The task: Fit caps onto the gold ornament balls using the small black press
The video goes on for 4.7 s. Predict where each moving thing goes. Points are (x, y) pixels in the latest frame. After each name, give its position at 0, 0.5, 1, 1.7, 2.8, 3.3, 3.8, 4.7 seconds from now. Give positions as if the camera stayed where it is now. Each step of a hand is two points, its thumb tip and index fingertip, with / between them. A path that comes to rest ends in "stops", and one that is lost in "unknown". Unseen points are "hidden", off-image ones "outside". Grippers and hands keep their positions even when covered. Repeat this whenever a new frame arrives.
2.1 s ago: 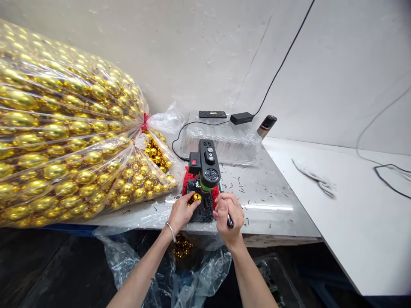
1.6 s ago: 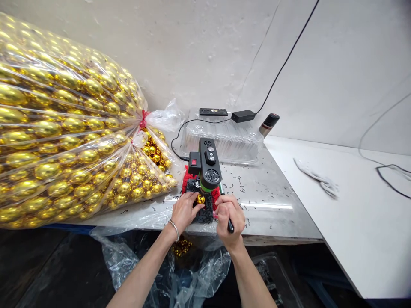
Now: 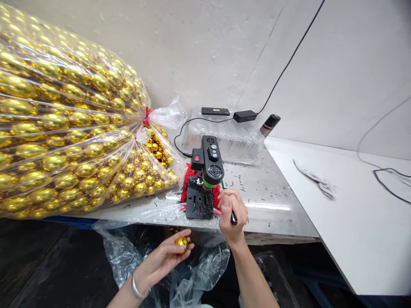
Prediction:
black press lever handle: (233, 217) (232, 219) (232, 220) (223, 223) (234, 216) (233, 218) stops
gold ornament ball: (181, 244) (189, 196) (200, 198) (202, 198) hidden hidden hidden hidden
left hand: (187, 249)/(189, 232) (189, 195)/(189, 196) (202, 201)/(202, 193) (203, 201)/(202, 193) (167, 161)/(169, 160) unknown
right hand: (226, 199)/(219, 210) (225, 201)/(218, 211) (224, 201)/(218, 212) (221, 210)/(214, 214) (226, 198)/(221, 210) stops

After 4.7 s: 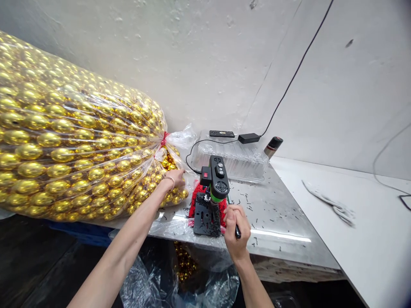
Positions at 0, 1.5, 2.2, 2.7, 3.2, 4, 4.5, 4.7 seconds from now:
black press lever handle: (237, 231) (237, 233) (237, 233) (235, 235) (230, 238) (241, 229) stops
gold ornament ball: hidden (207, 210) (206, 210) (210, 213) (210, 213) (208, 269) hidden hidden
gold ornament ball: hidden (199, 215) (197, 214) hidden hidden hidden (193, 252) (193, 221)
left hand: (187, 183)/(186, 175) (209, 214)/(207, 205) (208, 212)/(207, 205) (210, 216)/(208, 207) (210, 216)/(208, 207) (211, 261)/(209, 267) (198, 252)/(199, 240) (200, 220)/(196, 215)
right hand: (231, 213)/(225, 223) (231, 215)/(226, 224) (231, 215)/(225, 226) (229, 219)/(223, 227) (227, 225)/(220, 228) (233, 210)/(227, 221) stops

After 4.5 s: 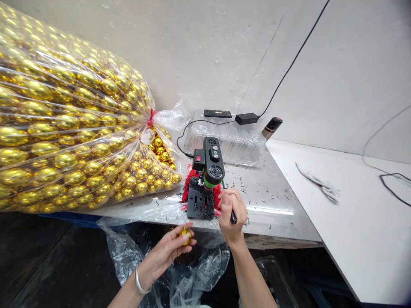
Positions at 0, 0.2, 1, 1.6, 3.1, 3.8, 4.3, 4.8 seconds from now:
black press lever handle: (233, 216) (233, 217) (232, 218) (224, 222) (233, 216) stops
gold ornament ball: (186, 236) (185, 207) (200, 197) (203, 198) hidden hidden hidden hidden
gold ornament ball: hidden hidden hidden hidden hidden hidden (175, 156) (191, 193)
left hand: (191, 237)/(192, 224) (192, 206)/(189, 200) (202, 200)/(202, 191) (206, 202)/(203, 192) (172, 161)/(172, 157) (186, 162)/(183, 157) (180, 160)/(178, 159) (190, 193)/(192, 190)
right hand: (226, 198)/(219, 209) (226, 199)/(219, 209) (225, 201)/(219, 211) (221, 209)/(214, 213) (226, 199)/(220, 209) stops

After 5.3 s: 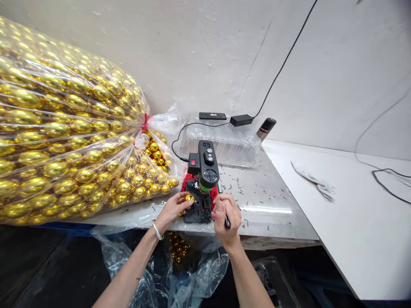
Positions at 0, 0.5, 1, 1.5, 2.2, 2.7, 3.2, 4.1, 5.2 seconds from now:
black press lever handle: (227, 222) (227, 222) (222, 225) (219, 226) (230, 219) (227, 221) (229, 220) (230, 218) (232, 216)
gold ornament ball: (189, 199) (198, 200) (200, 201) (199, 201) (198, 247) hidden hidden hidden hidden
gold ornament ball: (182, 212) hidden hidden hidden (187, 248) (183, 235) (188, 200) (198, 200) (199, 199)
left hand: (194, 202)/(192, 194) (200, 204)/(199, 195) (204, 205)/(202, 197) (204, 204)/(202, 197) (203, 246)/(199, 247) (184, 228)/(188, 226) (190, 197)/(188, 194) (200, 203)/(199, 195) (200, 204)/(198, 195)
right hand: (220, 204)/(214, 216) (220, 205)/(213, 215) (217, 210)/(211, 217) (216, 213)/(209, 218) (222, 200)/(216, 212) (221, 203)/(215, 213) (221, 202)/(215, 212) stops

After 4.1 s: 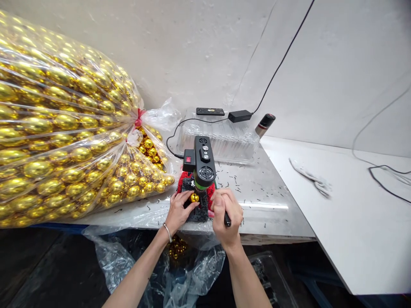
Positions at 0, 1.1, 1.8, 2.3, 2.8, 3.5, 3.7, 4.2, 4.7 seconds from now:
gold ornament ball: hidden hidden hidden hidden hidden (161, 187) (172, 199) (191, 197) (195, 198)
gold ornament ball: hidden hidden hidden hidden hidden (149, 203) (164, 214) hidden hidden
left hand: (197, 202)/(196, 193) (197, 202)/(195, 193) (154, 156)/(159, 152) (161, 157)/(160, 154) (168, 157)/(164, 154) (164, 187)/(167, 181) (177, 197)/(176, 192) (195, 199)/(193, 192) (197, 202)/(196, 193)

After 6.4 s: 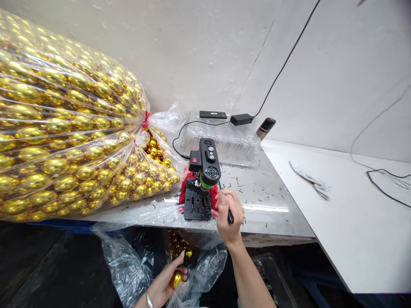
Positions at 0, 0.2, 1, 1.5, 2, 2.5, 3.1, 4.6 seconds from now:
black press lever handle: (230, 216) (230, 217) (229, 218) (228, 220) (226, 222) (216, 221) (232, 215) (229, 218)
gold ornament ball: (176, 279) (183, 263) (187, 202) (197, 199) (200, 198) (200, 198) (191, 238) hidden
left hand: (187, 252)/(186, 261) (188, 262)/(187, 250) (190, 201)/(188, 195) (199, 202)/(199, 193) (202, 201)/(201, 193) (203, 201)/(200, 194) (198, 240)/(192, 217) (184, 192)/(186, 189)
right hand: (223, 199)/(217, 210) (223, 199)/(217, 210) (222, 201)/(217, 212) (222, 203)/(216, 212) (220, 206)/(213, 213) (215, 211)/(209, 215) (223, 196)/(218, 206) (222, 201)/(216, 209)

